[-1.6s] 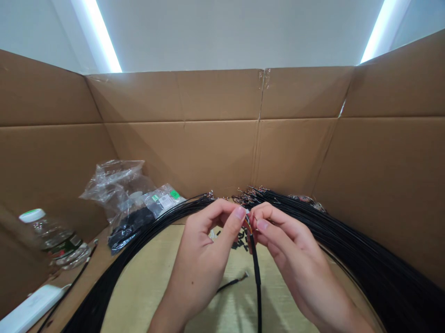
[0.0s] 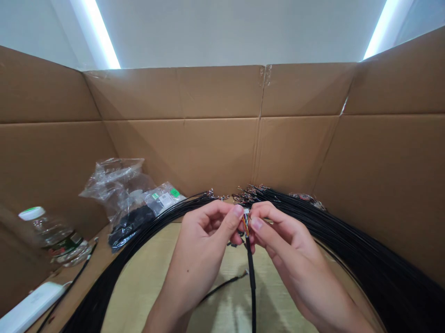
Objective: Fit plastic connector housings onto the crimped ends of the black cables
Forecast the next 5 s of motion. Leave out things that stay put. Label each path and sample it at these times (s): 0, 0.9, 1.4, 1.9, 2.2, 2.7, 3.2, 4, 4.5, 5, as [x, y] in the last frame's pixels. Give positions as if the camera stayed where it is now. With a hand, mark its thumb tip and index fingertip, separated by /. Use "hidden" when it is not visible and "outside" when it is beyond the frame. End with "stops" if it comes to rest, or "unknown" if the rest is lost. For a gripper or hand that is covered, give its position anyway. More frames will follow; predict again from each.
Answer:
black cable with crimped wires: [252, 274] [253, 276] [251, 276] [252, 276] [251, 276] [252, 278] [256, 280] [253, 282] [252, 274] [265, 269]
left hand: [250, 205]/[245, 236] [254, 209]/[254, 228] [248, 210]/[253, 224] [245, 208]/[248, 222] [245, 208]/[249, 221] [248, 208]/[251, 227] [250, 211]/[253, 225] [250, 213]/[252, 228] [243, 203]/[246, 213] [251, 212]/[253, 217]
right hand: [249, 215]/[246, 234] [249, 221]/[245, 227] [249, 215]/[245, 225] [248, 217]/[250, 232] [248, 215]/[249, 235] [248, 222]/[247, 234] [249, 224]/[241, 227] [249, 222]/[242, 232] [248, 215]/[234, 220] [252, 212]/[244, 222]

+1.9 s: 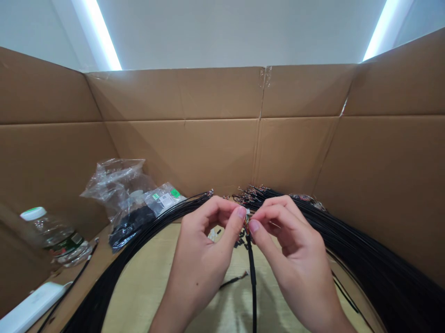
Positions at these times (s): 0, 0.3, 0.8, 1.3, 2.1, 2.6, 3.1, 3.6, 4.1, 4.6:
black cable with crimped wires: [253, 276] [252, 276] [252, 278] [256, 280] [254, 282] [253, 274] [266, 269] [268, 266] [269, 266] [268, 270]
left hand: [246, 209]/[249, 222] [245, 208]/[250, 221] [249, 208]/[252, 227] [251, 211]/[254, 225] [251, 213]/[253, 228] [244, 204]/[246, 213] [252, 213]/[254, 217] [242, 205]/[240, 209] [248, 210]/[249, 214] [248, 210]/[251, 215]
right hand: [248, 217]/[250, 232] [249, 216]/[250, 235] [249, 222]/[247, 234] [249, 224]/[241, 227] [249, 222]/[243, 232] [249, 215]/[235, 220] [252, 212]/[245, 223] [261, 205]/[254, 211] [256, 208]/[251, 221] [256, 210]/[256, 227]

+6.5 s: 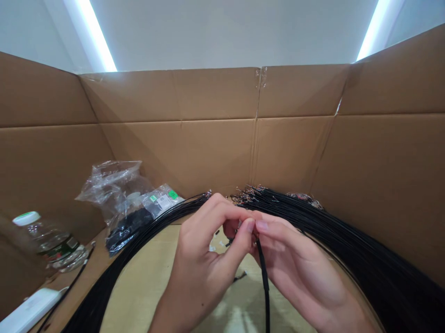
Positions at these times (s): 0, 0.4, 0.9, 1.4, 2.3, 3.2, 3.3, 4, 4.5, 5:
black cable with crimped wires: [265, 277] [268, 280] [262, 286] [265, 280] [263, 285] [261, 286] [261, 286] [254, 280] [256, 283] [257, 289]
left hand: [250, 218]/[257, 232] [247, 216]/[252, 230] [248, 218]/[247, 231] [250, 219]/[257, 227] [248, 216]/[248, 235] [249, 217]/[249, 239] [249, 218]/[249, 238] [243, 214]/[243, 231] [244, 217]/[242, 236] [246, 219]/[243, 238]

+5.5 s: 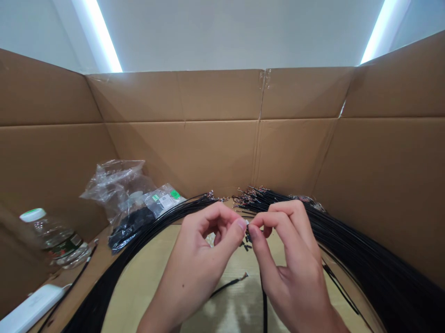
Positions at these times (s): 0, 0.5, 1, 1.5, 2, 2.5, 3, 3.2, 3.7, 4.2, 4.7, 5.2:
black cable with crimped wires: [264, 294] [264, 287] [264, 305] [261, 281] [260, 279] [261, 274] [260, 274] [259, 274] [260, 277] [250, 274] [252, 295] [254, 286]
small white connector housing: [247, 222] [249, 221] [247, 224] [252, 219] [251, 216] [239, 207] [245, 206] [246, 207] [249, 205] hidden hidden hidden
left hand: [248, 219]/[245, 238] [248, 217]/[249, 234] [247, 219]/[245, 239] [249, 215]/[254, 227] [247, 213]/[252, 223] [240, 206]/[240, 215] [239, 203]/[242, 216] [243, 204]/[244, 220] [247, 212]/[250, 222] [241, 210]/[247, 233] [242, 211]/[245, 233] [240, 208]/[243, 229]
right hand: [259, 224]/[251, 232] [259, 223]/[255, 237] [258, 227]/[251, 234] [252, 215]/[246, 232] [255, 219]/[247, 220] [244, 233]/[249, 225] [246, 231]/[247, 228] [246, 232]/[246, 230] [246, 225]/[252, 230] [243, 230]/[242, 243] [250, 232]/[243, 241] [253, 231]/[249, 244]

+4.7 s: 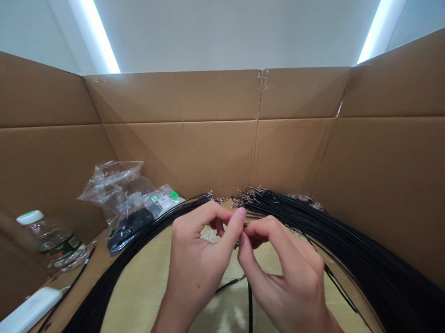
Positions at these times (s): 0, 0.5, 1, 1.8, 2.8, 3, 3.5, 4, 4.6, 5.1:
black cable with crimped wires: [250, 294] [252, 286] [257, 276] [251, 281] [255, 288] [254, 288] [248, 285] [256, 285] stops
small white connector housing: hidden hidden [246, 213] [248, 217] [249, 224] [248, 226] [245, 220] [250, 223] stops
left hand: [240, 211]/[243, 233] [238, 208]/[241, 229] [246, 210]/[249, 235] [245, 209]/[242, 244] [248, 215]/[246, 245] [248, 217]/[243, 247] [242, 214]/[239, 242] [247, 215]/[242, 244] [246, 213]/[243, 242] [247, 211]/[244, 242]
right hand: [248, 232]/[241, 241] [251, 231]/[247, 244] [252, 216]/[254, 234] [247, 226]/[245, 242] [246, 234]/[254, 249] [247, 235]/[254, 249] [246, 229]/[244, 239] [248, 223]/[251, 244] stops

